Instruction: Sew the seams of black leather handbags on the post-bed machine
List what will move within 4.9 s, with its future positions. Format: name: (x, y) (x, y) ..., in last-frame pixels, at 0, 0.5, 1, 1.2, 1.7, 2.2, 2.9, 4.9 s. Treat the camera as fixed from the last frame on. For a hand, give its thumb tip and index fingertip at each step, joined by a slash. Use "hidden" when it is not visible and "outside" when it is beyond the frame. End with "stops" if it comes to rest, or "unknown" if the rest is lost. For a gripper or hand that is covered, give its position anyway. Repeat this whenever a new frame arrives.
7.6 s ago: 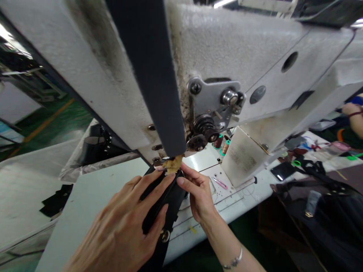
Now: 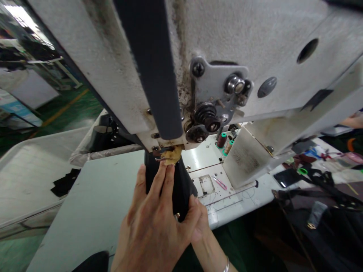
black leather handbag: (176, 187) (177, 179) (177, 175) (176, 176) (170, 189) (170, 185) (169, 185) (157, 179)
left hand: (186, 198)/(181, 169) (182, 182)/(183, 164) (179, 168)/(177, 159) (179, 163)/(177, 162) (164, 180)/(169, 170) (161, 191)/(172, 176) (150, 187)/(175, 176) unknown
right hand: (192, 197)/(181, 192) (188, 182)/(176, 178) (186, 176)/(181, 170) (184, 177)/(183, 171) (182, 170)/(183, 163) (180, 179)/(183, 169) (176, 184)/(181, 165) (158, 167)/(176, 158)

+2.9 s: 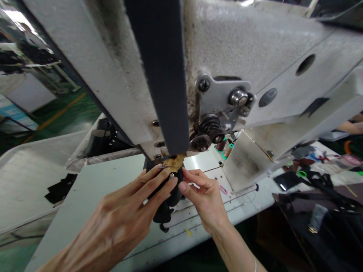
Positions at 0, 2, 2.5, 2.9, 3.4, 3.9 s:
black leather handbag: (170, 193) (158, 186) (145, 182) (130, 189) (126, 193) (127, 196)
right hand: (177, 191)/(183, 171) (159, 174)/(177, 164) (163, 178)/(175, 164) (170, 181)/(179, 164) (178, 190)/(177, 174) (175, 184)/(181, 167)

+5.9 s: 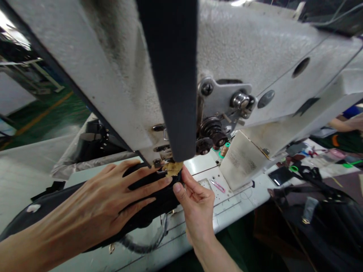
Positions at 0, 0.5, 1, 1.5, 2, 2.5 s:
black leather handbag: (116, 212) (118, 212) (121, 224) (145, 221) (163, 221) (173, 221)
right hand: (176, 185)/(182, 169) (174, 183)/(181, 167) (174, 184)/(180, 167) (180, 179)/(181, 166) (185, 180)/(182, 173) (195, 182)/(190, 177)

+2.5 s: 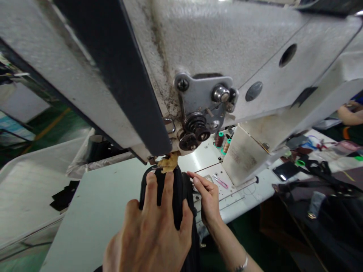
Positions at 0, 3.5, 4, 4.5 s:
black leather handbag: (173, 215) (181, 211) stops
left hand: (176, 205)/(174, 172) (192, 202)/(174, 168) (187, 192)/(173, 163) (190, 204)/(172, 170)

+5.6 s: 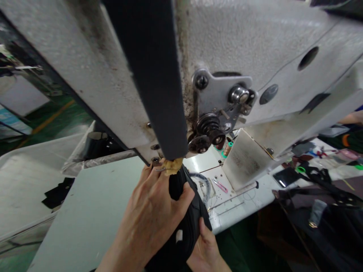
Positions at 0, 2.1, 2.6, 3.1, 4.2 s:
black leather handbag: (179, 219) hidden hidden (133, 241) (155, 217)
pink thread snips: (221, 186) (221, 186) (218, 186) (223, 171) (227, 226)

